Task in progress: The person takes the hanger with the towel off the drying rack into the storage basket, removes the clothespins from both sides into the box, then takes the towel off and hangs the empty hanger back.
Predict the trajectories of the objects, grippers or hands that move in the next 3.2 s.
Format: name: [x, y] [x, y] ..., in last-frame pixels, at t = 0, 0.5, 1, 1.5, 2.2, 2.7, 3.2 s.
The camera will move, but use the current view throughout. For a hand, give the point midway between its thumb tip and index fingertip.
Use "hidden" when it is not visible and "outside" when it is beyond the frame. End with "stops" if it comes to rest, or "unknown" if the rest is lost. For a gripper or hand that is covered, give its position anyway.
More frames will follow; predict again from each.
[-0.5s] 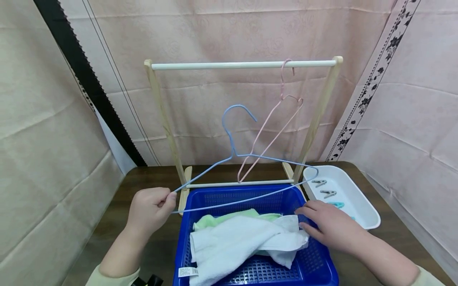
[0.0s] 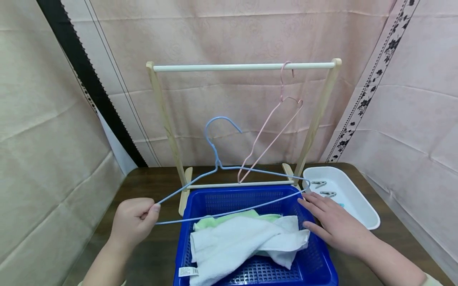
blue wire hanger: [219, 168] [207, 180] [193, 178] [169, 156] [175, 132] [194, 106] [216, 94]
left hand: [149, 214] [134, 222] [121, 227] [110, 221] [120, 198] [141, 174] [163, 156]

